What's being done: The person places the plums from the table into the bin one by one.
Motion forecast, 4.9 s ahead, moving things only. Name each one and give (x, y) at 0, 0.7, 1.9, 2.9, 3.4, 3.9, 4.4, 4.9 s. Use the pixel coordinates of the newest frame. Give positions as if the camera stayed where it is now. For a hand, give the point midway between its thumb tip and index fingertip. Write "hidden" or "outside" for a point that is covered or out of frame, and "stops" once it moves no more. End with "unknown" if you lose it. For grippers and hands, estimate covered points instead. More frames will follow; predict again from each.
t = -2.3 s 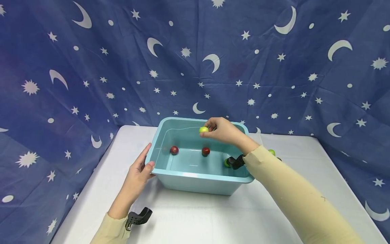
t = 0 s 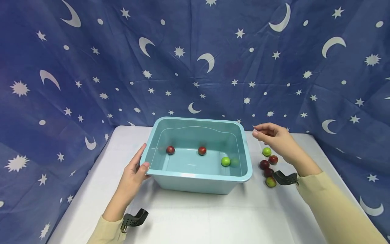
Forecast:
yellow-green and red plum: (271, 182) (271, 182) (270, 182) (274, 166) (265, 132) (239, 113) (210, 118) (197, 130)
right hand: (253, 132) (268, 165) (269, 180) (273, 166) (264, 133) (236, 113) (208, 119) (196, 131)

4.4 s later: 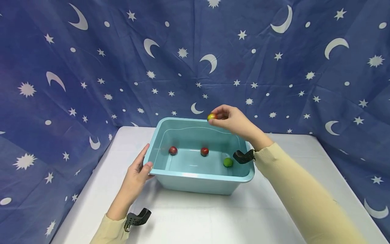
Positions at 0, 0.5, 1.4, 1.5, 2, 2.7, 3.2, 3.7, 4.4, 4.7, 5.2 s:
yellow-green and red plum: (212, 118) (199, 130) (199, 140) (199, 141) (199, 141) (194, 156) stops
right hand: (210, 120) (198, 132) (199, 142) (199, 143) (199, 143) (214, 127) (245, 128) (259, 148) (267, 165) (268, 169) (268, 174)

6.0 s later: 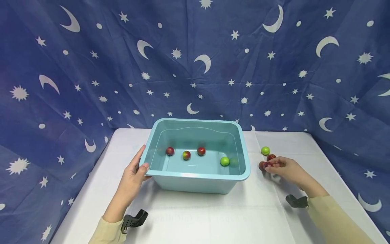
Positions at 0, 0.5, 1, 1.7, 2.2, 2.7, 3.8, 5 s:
dark red plum: (269, 167) (265, 151) (252, 132) (227, 115) (204, 118) (196, 131) (197, 147) (226, 170)
right hand: (266, 166) (264, 152) (251, 133) (226, 116) (203, 119) (194, 132) (197, 138) (249, 126)

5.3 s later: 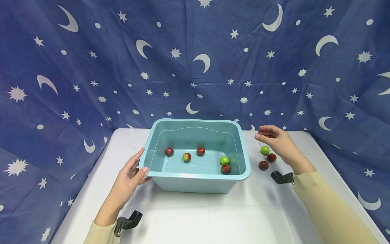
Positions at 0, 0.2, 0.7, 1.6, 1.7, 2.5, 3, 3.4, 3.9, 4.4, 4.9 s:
red plum: (271, 157) (271, 157) (271, 157) (271, 157) (272, 157) (271, 157) (272, 156) (275, 151) (274, 136) (266, 122) (248, 111)
right hand: (257, 132) (262, 137) (271, 147) (271, 154) (271, 155) (270, 155) (272, 154) (275, 149) (273, 135) (265, 122) (247, 111)

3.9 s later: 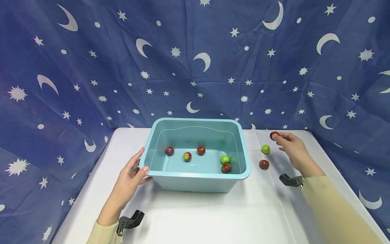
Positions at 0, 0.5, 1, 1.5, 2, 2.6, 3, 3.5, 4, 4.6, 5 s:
red plum: (274, 136) (267, 121) (248, 110) (220, 113) (208, 118) (199, 132) (197, 138) (198, 138) (217, 152) stops
right hand: (274, 134) (266, 121) (247, 110) (219, 114) (207, 118) (199, 132) (198, 139) (198, 138) (205, 126) (239, 117) (250, 129)

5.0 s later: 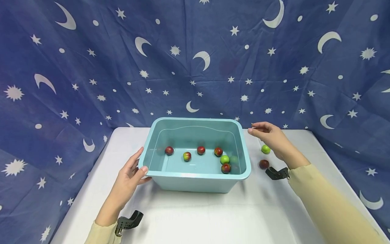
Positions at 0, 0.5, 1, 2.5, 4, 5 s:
red plum with yellow patch: (264, 164) (264, 164) (264, 164) (265, 165) (264, 141) (232, 116)
right hand: (250, 128) (260, 148) (263, 157) (262, 164) (263, 141) (230, 116)

